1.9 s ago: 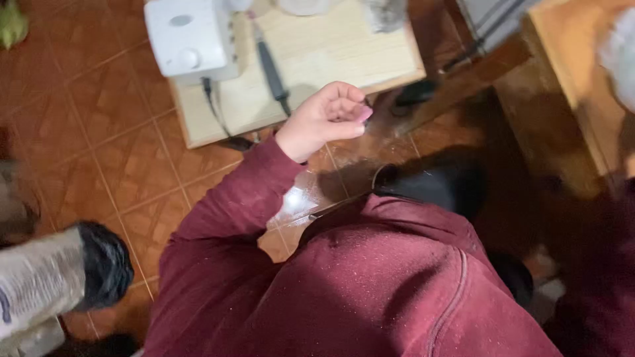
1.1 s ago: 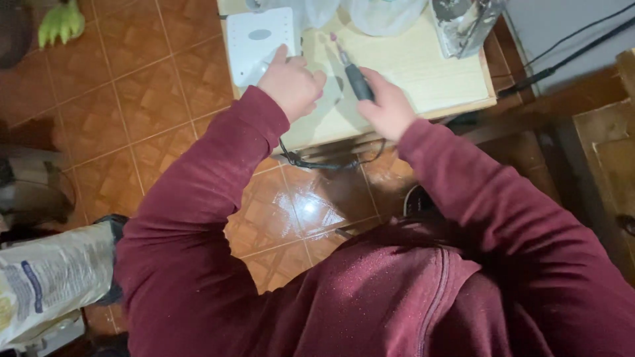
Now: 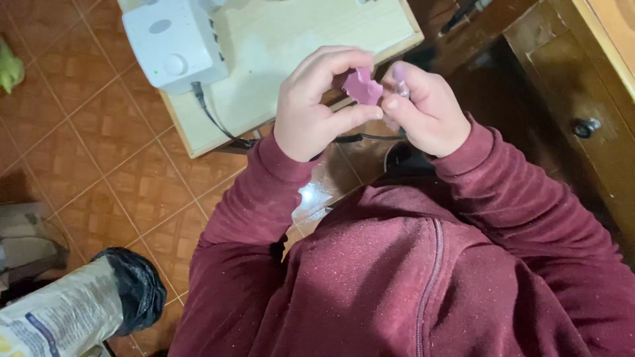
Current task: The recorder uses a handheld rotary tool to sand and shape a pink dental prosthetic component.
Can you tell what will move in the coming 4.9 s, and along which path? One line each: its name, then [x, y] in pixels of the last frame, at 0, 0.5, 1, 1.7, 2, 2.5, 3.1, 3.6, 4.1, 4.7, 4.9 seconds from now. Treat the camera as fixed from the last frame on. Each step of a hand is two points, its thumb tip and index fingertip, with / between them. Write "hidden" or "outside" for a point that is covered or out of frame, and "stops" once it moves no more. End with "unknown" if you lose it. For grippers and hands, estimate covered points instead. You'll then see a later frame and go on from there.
pink dental prosthetic: [362, 88] [361, 104] [362, 101] [365, 108] [364, 112] [362, 118] [354, 110] [352, 113] hidden hidden hidden
handheld rotary tool: [402, 94] [372, 122] [370, 130] [365, 124] [369, 122] [373, 123] [370, 115] [370, 112] [370, 111] [369, 103] [365, 105]
left hand: [382, 110]/[371, 60] [380, 125]/[365, 68] [380, 122]/[364, 67] [380, 131]/[373, 70] [374, 126]/[378, 75] [370, 125]/[374, 90] [354, 119]/[371, 72] [356, 100]/[367, 68] [364, 83]/[365, 69] [373, 92]/[363, 64] [380, 103]/[360, 65]
right hand: [384, 97]/[400, 102] [371, 106]/[388, 120] [378, 110]/[399, 115] [362, 107]/[375, 118] [376, 125]/[393, 108] [367, 131]/[397, 109] [364, 123]/[411, 103] [360, 121]/[407, 104] [351, 112]/[399, 97] [346, 110]/[397, 90] [344, 109]/[395, 93]

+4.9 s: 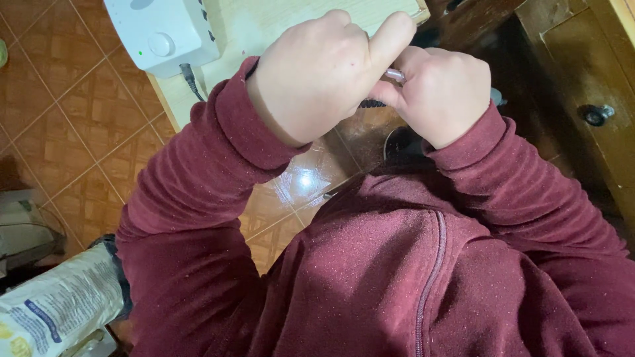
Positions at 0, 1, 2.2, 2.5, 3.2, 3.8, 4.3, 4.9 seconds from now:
pink dental prosthetic: hidden [369, 80] [372, 69] [376, 63] [379, 65] [378, 80] [381, 75] [383, 76]
handheld rotary tool: [396, 76] [403, 74] [415, 74] [399, 77] [413, 73] [403, 89] stops
left hand: [397, 86]/[384, 41] [361, 70]/[372, 46] [384, 99]/[388, 42] [392, 89]/[381, 40] [391, 84]/[376, 49] [373, 74]/[380, 86] [373, 68]/[384, 75] [377, 67]/[385, 78]
right hand: [356, 91]/[409, 80] [367, 94]/[409, 86] [379, 83]/[420, 89] [388, 85]/[393, 99] [390, 75]/[416, 88] [381, 99]/[401, 100] [384, 96]/[388, 104] [383, 93]/[389, 103]

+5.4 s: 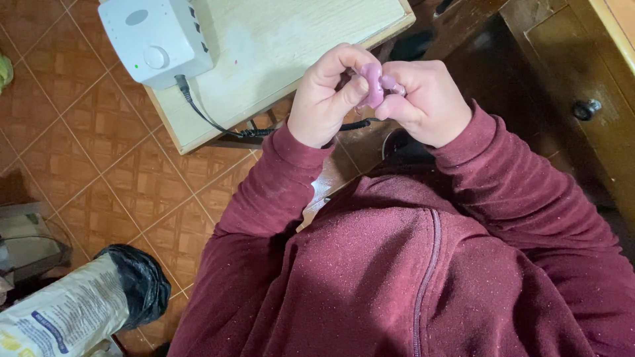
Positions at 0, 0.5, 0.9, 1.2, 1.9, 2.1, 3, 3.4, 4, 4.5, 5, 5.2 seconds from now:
pink dental prosthetic: [372, 84] [375, 84] [382, 83] [380, 75] [386, 74] [385, 74] [386, 78] [389, 83] [385, 89] [378, 76] [376, 80] [374, 79]
handheld rotary tool: [398, 89] [405, 81] [402, 90] [407, 88] [405, 93] [405, 93] [400, 97] [409, 92] [411, 84] [401, 91] [402, 97] [404, 95]
left hand: [369, 80]/[374, 80] [376, 86]/[373, 84] [382, 87]/[370, 87] [381, 75]/[370, 83] [384, 76]/[372, 79] [387, 76]/[375, 80] [385, 78]/[371, 83] [389, 85]/[378, 88] [383, 87]/[370, 87] [371, 75]/[349, 85] [369, 79]/[350, 91] [368, 80]/[352, 89]
right hand: [366, 101]/[383, 107] [372, 107]/[388, 99] [369, 117]/[401, 104] [375, 97]/[401, 105] [390, 105]/[384, 109] [380, 96]/[384, 112] [390, 106]/[384, 107] [371, 102]/[388, 121] [374, 106]/[417, 93] [382, 117]/[372, 112] [366, 118]/[370, 111] [368, 120]/[375, 108]

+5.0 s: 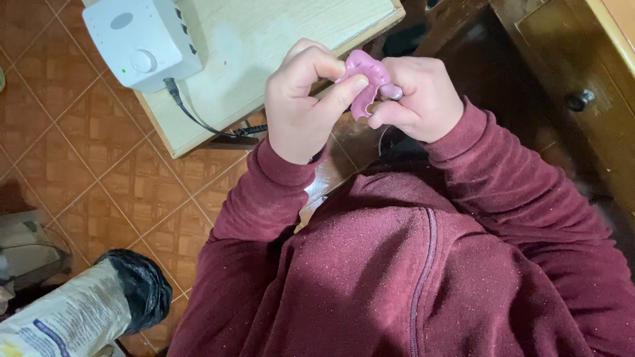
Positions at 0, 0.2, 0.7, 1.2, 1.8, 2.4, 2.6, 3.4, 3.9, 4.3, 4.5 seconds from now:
pink dental prosthetic: [366, 76] [364, 75] [353, 74] [348, 76] [353, 64] [357, 71] [371, 85] [372, 87] [373, 86] [374, 89] [376, 92]
handheld rotary tool: [394, 92] [396, 90] [404, 79] [393, 84] [393, 76] [405, 81] [397, 99] [399, 98] [399, 99] [401, 100] [406, 92]
left hand: [359, 76]/[341, 88] [359, 77]/[342, 86] [356, 73]/[348, 73] [347, 68]/[340, 79] [351, 67]/[336, 78] [362, 78]/[335, 83] [374, 95]/[345, 95] [374, 97]/[347, 95] [375, 95]/[347, 95] [374, 98]/[348, 98] [376, 99]/[350, 99]
right hand: [359, 115]/[363, 107] [361, 117]/[368, 104] [370, 97]/[403, 101] [357, 89]/[404, 104] [358, 76]/[401, 99] [391, 84]/[407, 98] [382, 111]/[388, 110] [384, 126]/[378, 115] [375, 123]/[378, 115] [372, 125]/[378, 114] [375, 121]/[404, 104]

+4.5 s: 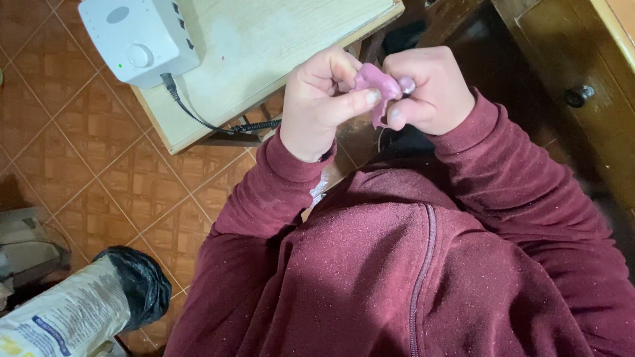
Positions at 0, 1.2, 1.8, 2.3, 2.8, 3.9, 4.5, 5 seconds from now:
pink dental prosthetic: [378, 86] [359, 69] [357, 66] [357, 67] [353, 65] [353, 68] [347, 54] [342, 49]
handheld rotary tool: [408, 86] [397, 87] [392, 86] [391, 89] [390, 85] [391, 69] [384, 82] [394, 70]
left hand: [378, 94]/[351, 93] [352, 70]/[327, 82] [349, 68]/[327, 78] [346, 70]/[326, 79] [344, 66]/[324, 80] [343, 67]/[329, 85] [330, 65]/[324, 80] [336, 49]/[318, 57]
right hand: [376, 116]/[406, 99] [366, 120]/[401, 91] [360, 114]/[401, 89] [358, 115]/[401, 90] [356, 106]/[403, 91] [353, 103]/[404, 84] [350, 91]/[401, 88] [360, 83]/[395, 76]

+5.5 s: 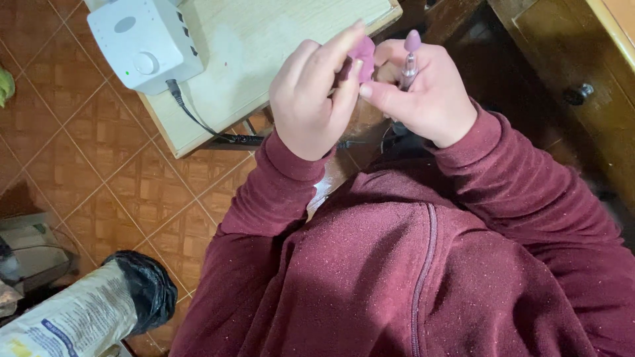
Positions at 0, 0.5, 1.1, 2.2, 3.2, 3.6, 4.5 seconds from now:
pink dental prosthetic: [361, 58] [357, 51] [350, 70] [360, 76] [373, 94] [366, 85] [352, 87]
handheld rotary tool: [408, 75] [408, 74] [401, 85] [399, 97] [403, 99] [411, 89] [408, 79]
left hand: [347, 52]/[356, 25] [344, 49]/[349, 17] [355, 80]/[360, 47] [369, 84]/[368, 52] [378, 100]/[386, 72] [372, 97]/[367, 61] [362, 92]/[353, 67]
right hand: [358, 86]/[365, 83] [365, 72]/[362, 74] [365, 122]/[396, 92] [371, 122]/[398, 104] [375, 145]/[404, 105] [378, 129]/[406, 94] [378, 120]/[408, 88]

